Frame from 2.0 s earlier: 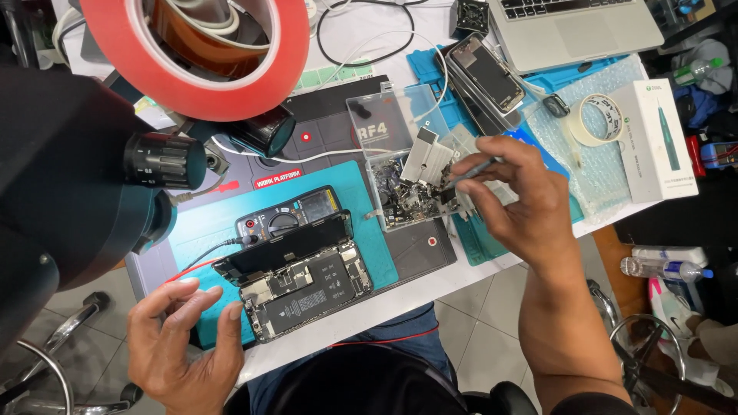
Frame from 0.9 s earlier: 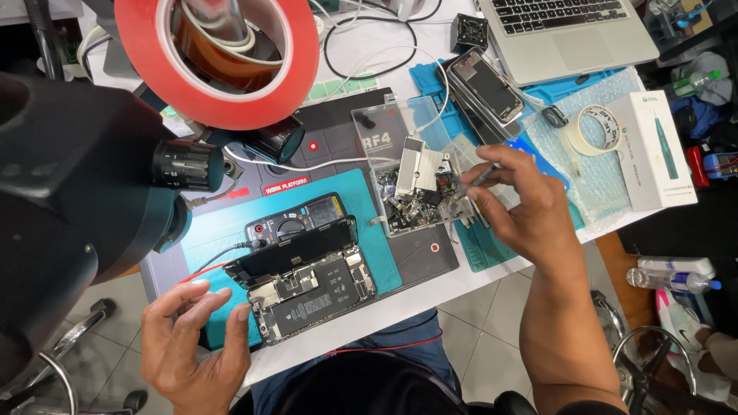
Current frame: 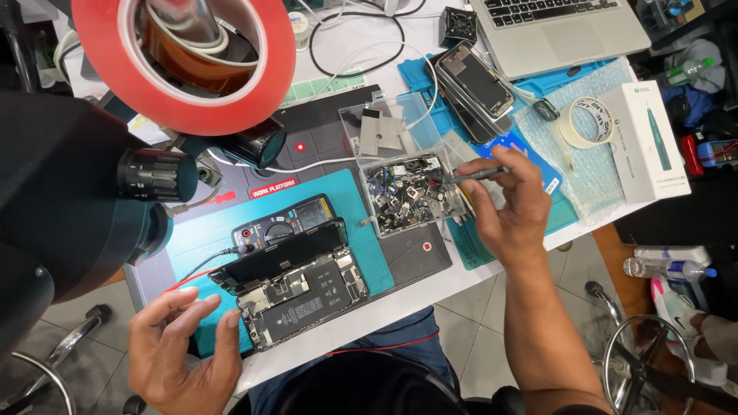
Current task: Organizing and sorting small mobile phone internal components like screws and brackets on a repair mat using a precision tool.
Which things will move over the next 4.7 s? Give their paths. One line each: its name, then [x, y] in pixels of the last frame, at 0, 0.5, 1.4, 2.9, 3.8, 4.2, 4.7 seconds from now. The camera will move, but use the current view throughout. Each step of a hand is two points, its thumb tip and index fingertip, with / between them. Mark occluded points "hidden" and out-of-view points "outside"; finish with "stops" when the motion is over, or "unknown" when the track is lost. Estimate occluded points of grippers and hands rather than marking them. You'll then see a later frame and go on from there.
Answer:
grey precision screwdriver: [482, 174] [491, 183] [473, 171] [449, 205] [484, 192] [478, 184] [485, 178]
right hand: [468, 182]/[496, 154] [478, 188]/[510, 165] [460, 173]/[476, 158] [436, 208]/[456, 191] [471, 195]/[498, 176] [470, 184]/[488, 165] [472, 179]/[503, 160]

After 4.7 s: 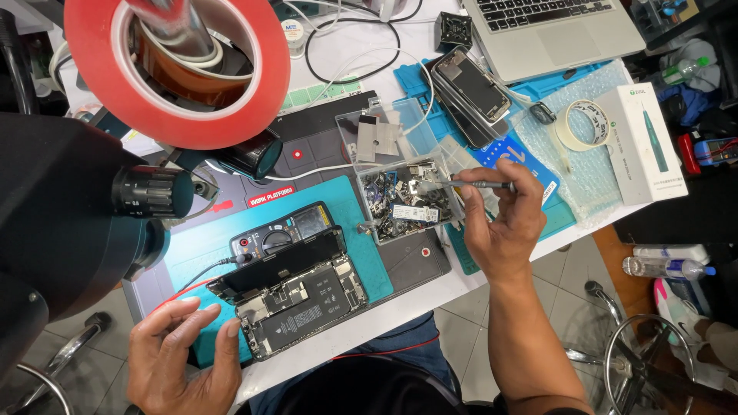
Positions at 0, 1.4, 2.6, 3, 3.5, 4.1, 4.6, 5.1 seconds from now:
grey precision screwdriver: [482, 184] [456, 182] [451, 184] [501, 181] [496, 169] [485, 171] hidden hidden
right hand: [469, 186]/[499, 166] [440, 185]/[461, 173] [440, 187]/[454, 166] [490, 187]/[502, 173] [438, 182]/[485, 144] [435, 186]/[483, 136] [417, 144]/[433, 124] [371, 257]/[365, 224]

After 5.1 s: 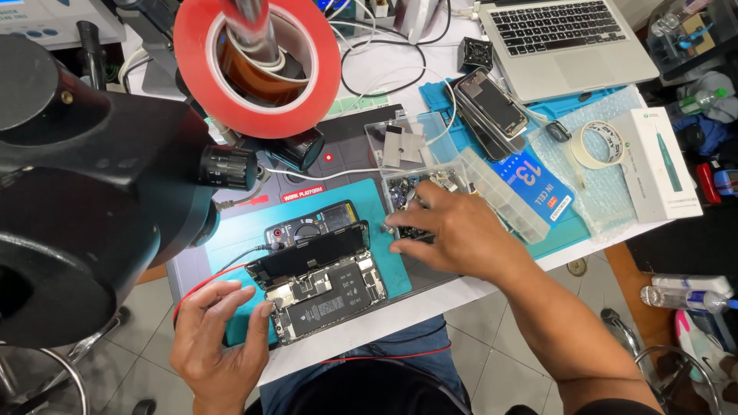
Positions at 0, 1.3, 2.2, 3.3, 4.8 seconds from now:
grey precision screwdriver: hidden hidden [513, 190] hidden [452, 232]
clear hinged parts box: [420, 182] [424, 191] [440, 198] [435, 198] [431, 205]
right hand: [394, 250]/[389, 220] [437, 142]/[455, 126] [476, 215]/[478, 176] [401, 226]/[428, 201] [412, 240]/[421, 225]

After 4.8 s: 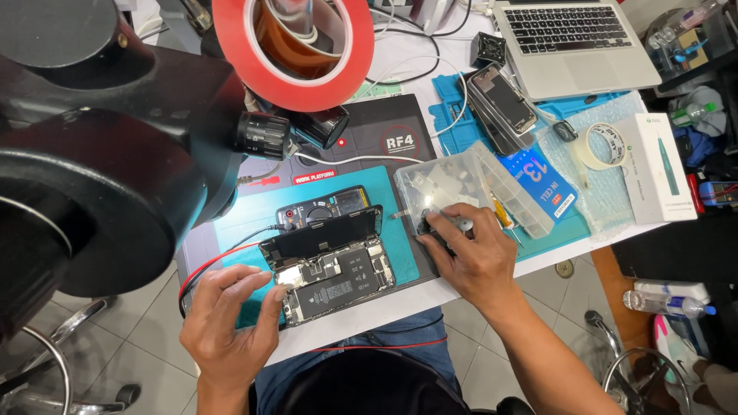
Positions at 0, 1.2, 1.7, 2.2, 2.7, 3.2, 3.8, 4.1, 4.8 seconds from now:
grey precision screwdriver: [461, 225] hidden hidden hidden hidden hidden hidden hidden [365, 35]
clear hinged parts box: [444, 196] [444, 196] [455, 152] [410, 106] [384, 78] [421, 139] stops
green and white sticker sheet: [378, 90] [378, 90] [378, 90] [378, 90] [378, 90] [378, 90] [356, 82] [347, 78] [356, 58]
right hand: [421, 231]/[432, 216] [462, 234]/[450, 167] [477, 190]/[456, 121] [429, 150]/[414, 78] [382, 119]/[351, 48] [412, 86]/[406, 66] [351, 64]/[340, 42] [347, 87]/[346, 72] [355, 54]/[356, 50]

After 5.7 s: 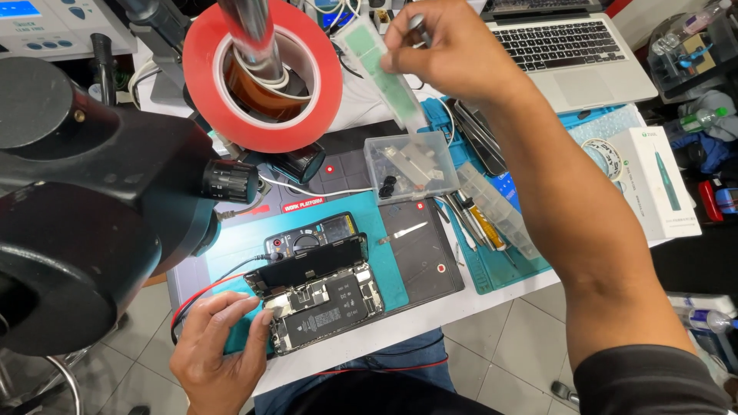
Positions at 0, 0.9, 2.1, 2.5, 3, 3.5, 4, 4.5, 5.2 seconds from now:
grey precision screwdriver: [415, 25] [452, 59] [393, 45] [403, 35] [416, 23] [500, 99] [585, 175] [668, 250] [530, 226]
green and white sticker sheet: [379, 71] [407, 120] [368, 74] [362, 88] [357, 103] stops
weekly pill organizer with day letters: hidden hidden hidden hidden hidden outside outside [543, 204] [425, 242]
left hand: [269, 314]/[252, 302] [271, 311]/[253, 303] [268, 313]/[252, 305] [266, 313]/[252, 306] [261, 310]/[250, 310] [266, 312]/[254, 307] [254, 307]/[242, 303] [266, 315]/[242, 300] [265, 313]/[245, 301]
right hand: [382, 61]/[391, 52] [400, 105]/[413, 95] [380, 63]/[377, 65] [330, 102]/[331, 99] [377, 44]/[378, 40] outside outside [611, 273]/[618, 230] [472, 245]/[491, 190]

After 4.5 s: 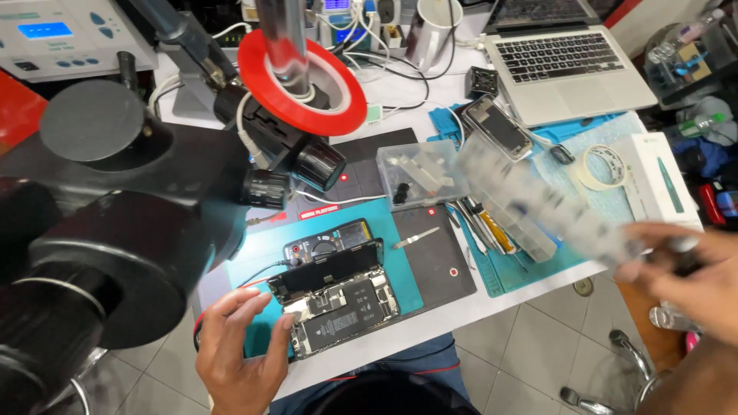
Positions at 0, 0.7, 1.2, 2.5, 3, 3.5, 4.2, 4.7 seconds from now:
grey precision screwdriver: [675, 247] [541, 225] hidden hidden hidden hidden hidden [418, 203]
clear hinged parts box: [422, 174] [422, 174] [439, 150] hidden hidden hidden hidden hidden
weekly pill organizer with day letters: [551, 205] [437, 243] [437, 243] [437, 243] [437, 243] [432, 238] [424, 233] [387, 194]
right hand: [620, 270]/[625, 229] [485, 245]/[502, 191] [470, 193]/[460, 125] outside [472, 256]/[465, 202] [432, 253]/[441, 237] [428, 250]/[436, 227] [420, 185]/[400, 180]

